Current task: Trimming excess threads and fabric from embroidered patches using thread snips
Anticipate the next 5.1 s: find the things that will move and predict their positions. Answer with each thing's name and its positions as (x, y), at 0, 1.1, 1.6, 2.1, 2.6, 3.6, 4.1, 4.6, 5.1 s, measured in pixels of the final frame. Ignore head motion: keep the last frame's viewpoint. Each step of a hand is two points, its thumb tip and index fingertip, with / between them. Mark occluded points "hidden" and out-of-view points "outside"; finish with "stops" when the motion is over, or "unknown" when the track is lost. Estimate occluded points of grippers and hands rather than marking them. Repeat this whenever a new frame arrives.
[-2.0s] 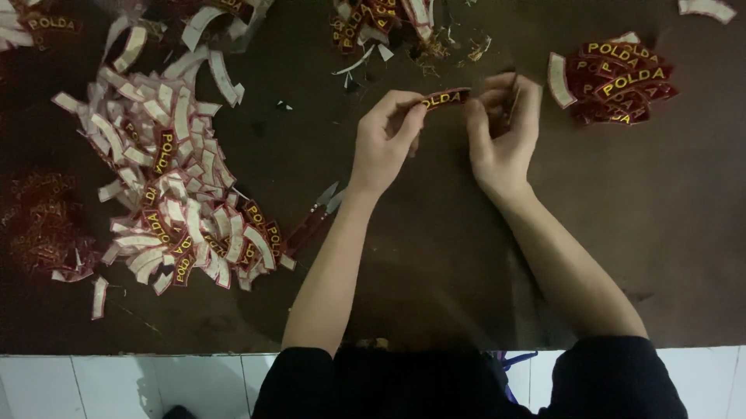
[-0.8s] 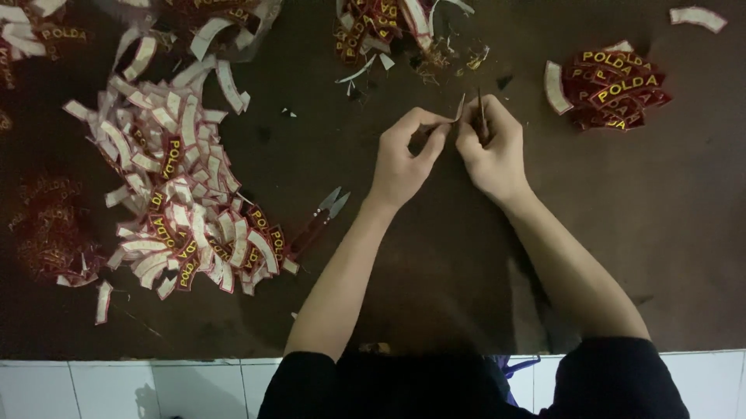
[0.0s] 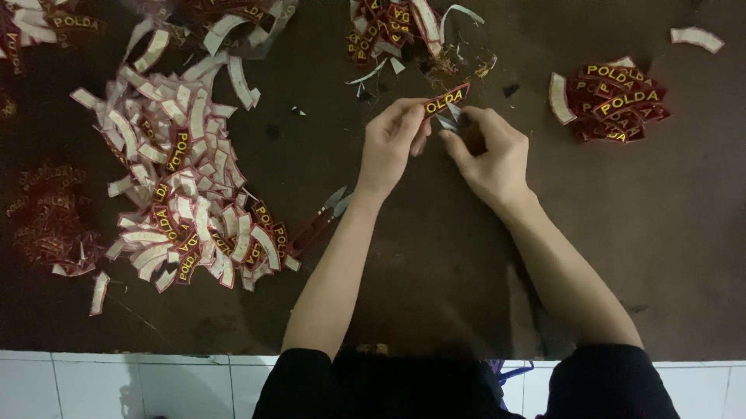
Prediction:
maroon POLDA patch: (444, 100) (452, 112) (445, 100) (452, 97) (449, 101) (462, 104) (462, 112) (467, 111) (460, 118)
dark-handled thread snips: (460, 125) (489, 127) (458, 122) (461, 120) (453, 128) (458, 126) (504, 115) (505, 117) (500, 121)
left hand: (421, 108)/(436, 105) (426, 114)/(448, 106) (415, 107)/(430, 100) (426, 109)/(436, 117) (420, 108)/(433, 117) (432, 113)/(445, 123) (432, 115)/(441, 130) (445, 123)/(440, 106) (428, 119)/(430, 117)
right hand: (447, 132)/(463, 111) (470, 118)/(473, 115) (443, 127)/(464, 112) (444, 132)/(465, 115) (436, 139)/(453, 122) (446, 133)/(465, 122) (477, 111)/(475, 106) (480, 114)/(481, 121) (477, 116)/(478, 129)

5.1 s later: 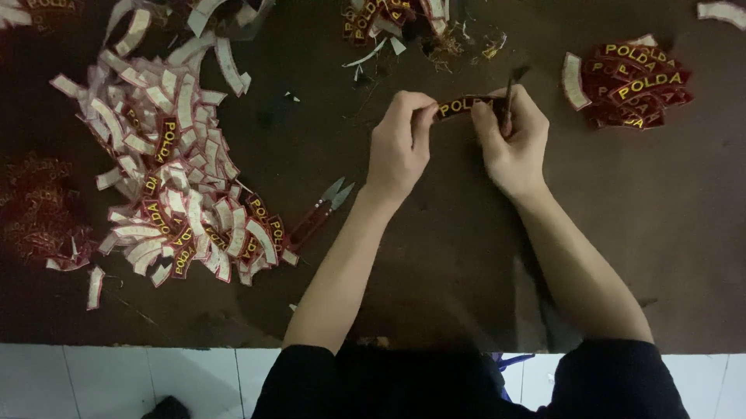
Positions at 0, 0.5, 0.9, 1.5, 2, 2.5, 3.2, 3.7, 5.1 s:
maroon POLDA patch: (465, 105) (474, 95) (470, 98) (465, 107) (470, 99) (451, 81) stops
dark-handled thread snips: (508, 107) (518, 104) (515, 106) (508, 108) (516, 105) (466, 109) (465, 112) (459, 117) (467, 109)
left hand: (431, 106)/(433, 103) (446, 110)/(441, 84) (440, 109)/(439, 86) (431, 112)/(433, 110) (435, 105)/(446, 93) (419, 94)/(430, 93) (428, 102)/(435, 94) (431, 104)/(438, 104) (430, 101)/(440, 92)
right hand: (483, 102)/(485, 116) (490, 94)/(484, 114) (488, 98)/(482, 108) (482, 103)/(480, 118) (487, 98)/(485, 105) (453, 121)/(475, 101) (454, 122)/(471, 106) (446, 125)/(464, 107) (457, 118)/(471, 106)

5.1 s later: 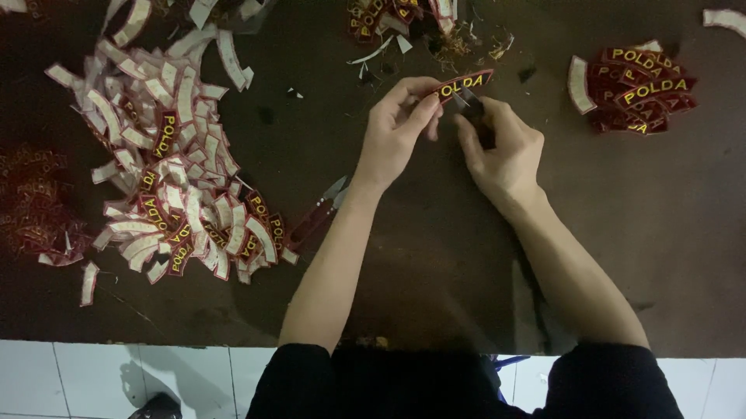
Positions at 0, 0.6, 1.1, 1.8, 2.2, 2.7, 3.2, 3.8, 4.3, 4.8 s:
dark-handled thread snips: (472, 109) (467, 111) (466, 117) stops
left hand: (436, 101)/(446, 92) (436, 100)/(442, 98) (436, 102)/(435, 108) (437, 104)/(440, 108) (431, 101)/(438, 107) (436, 105)/(438, 109) (438, 104)/(442, 104) (434, 102)/(437, 108) (439, 104)/(439, 112) (439, 107)/(447, 106)
right hand: (462, 119)/(476, 106) (458, 122)/(474, 107) (455, 121)/(474, 114) (461, 122)/(465, 113) (454, 127)/(464, 108) (459, 125)/(467, 110) (456, 122)/(467, 109) (457, 123)/(469, 107) (457, 123)/(471, 107) (447, 127)/(462, 106)

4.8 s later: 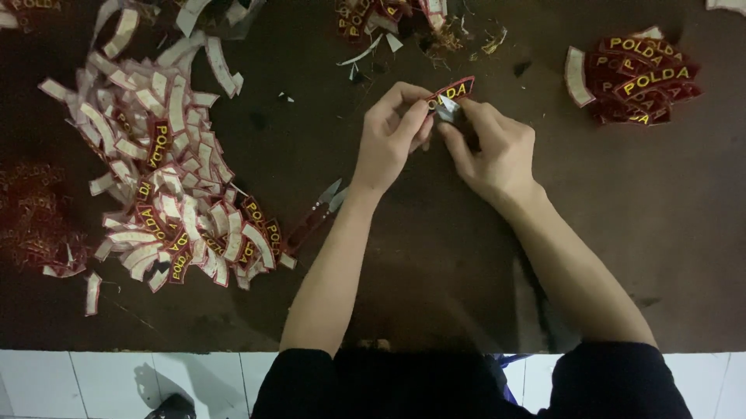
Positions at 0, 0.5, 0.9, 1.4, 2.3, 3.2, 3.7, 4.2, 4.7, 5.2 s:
maroon POLDA patch: (449, 93) (450, 92) (452, 92) (444, 95) (440, 92) (434, 97) (436, 92) (437, 92) (436, 94) (459, 111)
dark-handled thread snips: (456, 116) (454, 115) (457, 109) (453, 116) (468, 104) (459, 114) (458, 111) (458, 114) (466, 110) (487, 127)
left hand: (431, 105)/(439, 104) (430, 101)/(438, 100) (432, 105)/(440, 100) (424, 99)/(434, 101) (438, 105)/(447, 93) (433, 104)/(438, 106) (432, 103)/(439, 101) (433, 102)/(440, 100) (433, 102)/(442, 104) (448, 105)/(451, 111)
right hand: (441, 125)/(455, 103) (442, 125)/(457, 105) (447, 119)/(461, 104) (436, 128)/(458, 105) (450, 115)/(470, 91) (449, 123)/(462, 100) (445, 122)/(457, 101) (444, 121)/(459, 103) (456, 124)/(470, 99) (464, 119)/(465, 117)

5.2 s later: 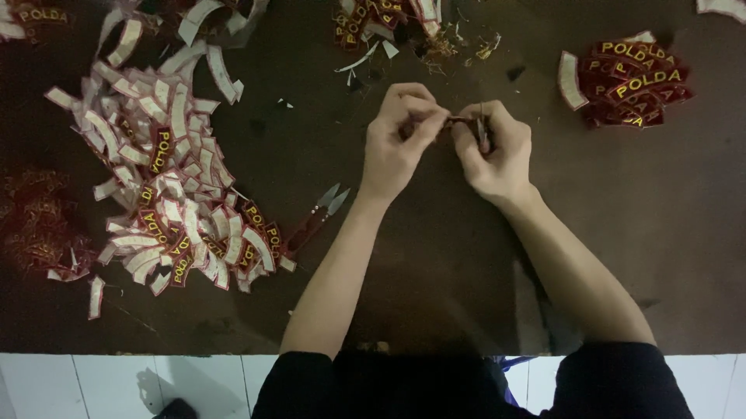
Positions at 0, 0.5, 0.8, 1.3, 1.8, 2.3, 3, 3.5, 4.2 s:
maroon POLDA patch: (455, 119) (456, 108) (443, 99) (442, 98) (446, 98) (448, 112) hidden hidden hidden
dark-handled thread snips: (483, 134) (499, 126) (462, 118) (461, 119) (454, 120) (497, 123) (493, 122) (491, 122) (496, 120)
left hand: (442, 113)/(446, 119) (434, 113)/(440, 116) (421, 104)/(431, 105) (423, 109)/(431, 111) (424, 105)/(436, 107) (445, 122)/(441, 118) (433, 121)/(446, 116) (234, 122)/(218, 111) (201, 97)/(217, 99)
right hand: (460, 126)/(461, 124) (476, 120)/(491, 105) (446, 124)/(466, 108) (444, 125)/(465, 110) (439, 126)/(457, 111) (472, 112)/(470, 109) (704, 74)/(706, 73) (486, 132)/(488, 100) (493, 132)/(493, 101)

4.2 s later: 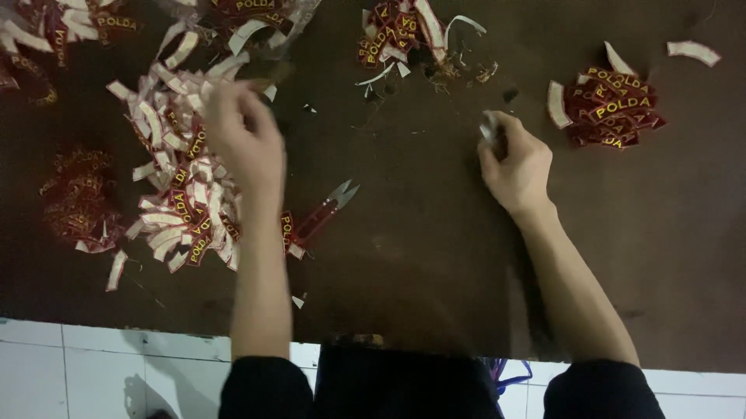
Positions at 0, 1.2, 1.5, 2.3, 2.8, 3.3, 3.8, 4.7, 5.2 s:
dark-handled thread snips: (493, 133) (480, 134) (506, 124) (467, 123) (466, 119) (462, 123) stops
maroon POLDA patch: (268, 81) (451, 116) (456, 111) (456, 98) stops
left hand: (245, 89)/(258, 92) (452, 118)/(454, 115) (447, 112)/(448, 118) (429, 101)/(438, 96) (435, 106)/(445, 108) (425, 102)/(440, 106) (432, 103)/(445, 107) (437, 105)/(445, 113) (432, 104)/(441, 112)
right hand: (489, 143)/(491, 117) (457, 130)/(456, 126) (481, 115)/(478, 117) (452, 128)/(471, 108) (448, 128)/(475, 109) (448, 131)/(466, 118) (449, 133)/(464, 126) stops

